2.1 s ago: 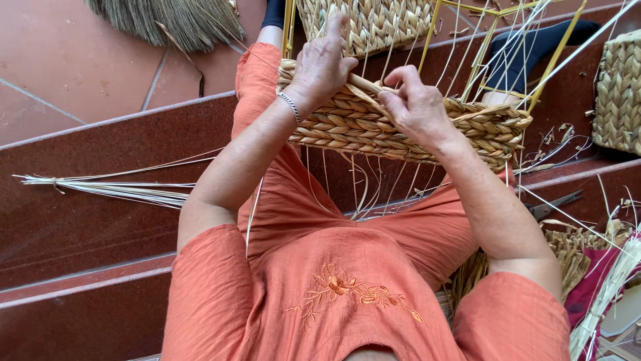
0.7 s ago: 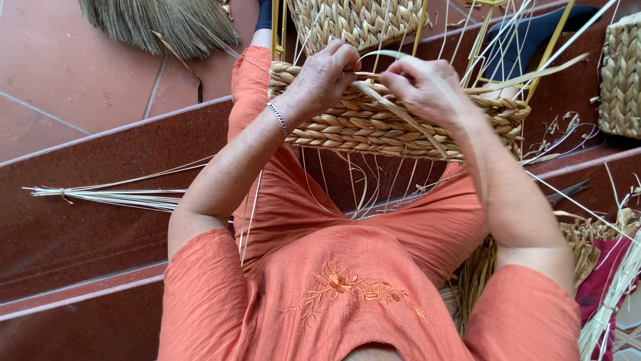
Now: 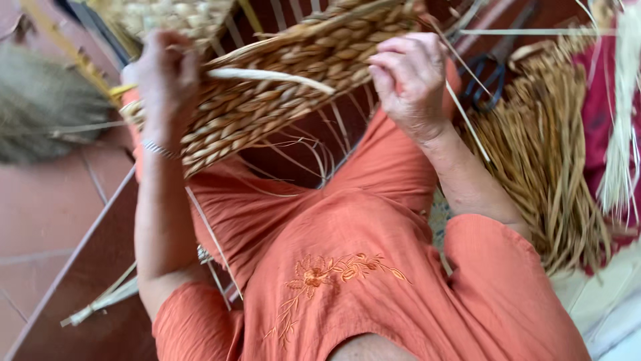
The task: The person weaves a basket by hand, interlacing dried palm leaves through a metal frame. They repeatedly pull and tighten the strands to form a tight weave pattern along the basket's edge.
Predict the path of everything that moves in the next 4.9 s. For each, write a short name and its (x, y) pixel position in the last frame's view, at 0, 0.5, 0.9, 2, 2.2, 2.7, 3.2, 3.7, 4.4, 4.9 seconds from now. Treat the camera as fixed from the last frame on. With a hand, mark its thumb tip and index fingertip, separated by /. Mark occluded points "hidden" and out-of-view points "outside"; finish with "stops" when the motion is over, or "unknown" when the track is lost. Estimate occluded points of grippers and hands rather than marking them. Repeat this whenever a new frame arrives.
partly woven basket on yellow metal frame: (275, 88) (285, 80) (283, 77) (271, 74) (272, 77) (265, 81) (266, 80) (265, 79) (257, 80) (257, 85)
short pale palm leaf strand: (268, 76) (262, 80) (258, 78) (218, 84) (228, 83) (228, 44) (258, 37) (232, 57) (249, 45) (276, 68)
long tan palm leaf strand: hidden hidden (513, 119) (198, 117) (341, 34) (357, 41) (293, 60) (364, 45) outside outside
left hand: (191, 50)/(180, 43) (199, 62)/(194, 48) (196, 61)/(188, 49) (200, 78)/(195, 81) (197, 58)/(173, 41) (206, 62)/(212, 50) (211, 55)/(202, 50) (202, 46)/(177, 23) (223, 64)/(229, 43) (220, 29)/(220, 38)
right hand: (374, 64)/(379, 59) (497, 136)/(501, 129) (511, 116)/(512, 113) (203, 66)/(217, 60) (214, 63)/(219, 55) (231, 27)/(238, 23) (247, 43)/(244, 32) (239, 51)/(251, 44) (242, 18)/(253, 11) (268, 32)/(280, 23)

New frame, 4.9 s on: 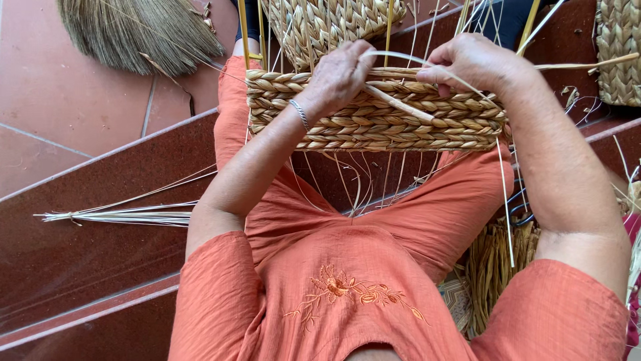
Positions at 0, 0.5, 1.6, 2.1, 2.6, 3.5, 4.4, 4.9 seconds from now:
partly woven basket on yellow metal frame: (375, 108) (380, 108) (376, 110) (375, 109) (382, 102) (406, 104) (398, 104) (397, 100)
short pale palm leaf strand: (399, 104) (382, 96) (394, 46) hidden hidden hidden hidden hidden
long tan palm leaf strand: (511, 68) (479, 103) (490, 100) (474, 115) (442, 121) (412, 195) (419, 196) (417, 190)
long golden-brown palm leaf strand: hidden hidden hidden hidden hidden hidden (535, 206) (548, 268)
left hand: (378, 53)/(369, 57) (364, 58)/(358, 47) (372, 63)/(376, 59) (378, 63)/(371, 67) (381, 82)/(395, 74) (381, 89)/(399, 90) stops
right hand: (414, 76)/(424, 74) (389, 81)/(402, 69) (395, 44)/(394, 31) (403, 81)/(416, 87) (462, 160)/(473, 143) (489, 238)/(501, 239) (541, 211)/(537, 211) (514, 213)/(512, 218)

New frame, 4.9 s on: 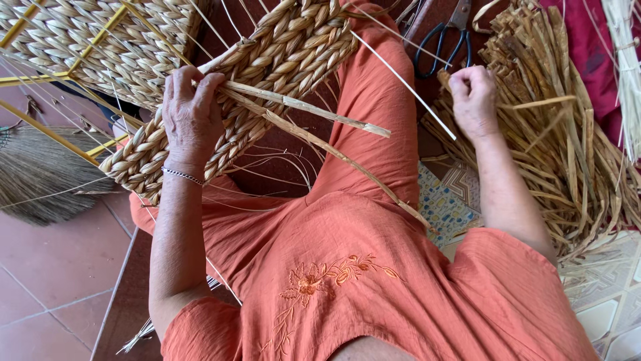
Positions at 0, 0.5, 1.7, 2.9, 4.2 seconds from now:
partly woven basket on yellow metal frame: (232, 92) (222, 98) (221, 110) (224, 111) (222, 121)
long tan palm leaf strand: (325, 147) (325, 150) (302, 102) outside (266, 45)
long golden-brown palm leaf strand: (521, 104) outside (368, 40) outside (200, 23)
left hand: (209, 96)/(219, 82) (209, 99)/(214, 79) (199, 74)/(176, 39) (200, 61)/(192, 67) (205, 60)/(211, 55)
right hand: (451, 77)/(454, 83) outside (244, 86)/(232, 62) (225, 48)/(234, 30) outside

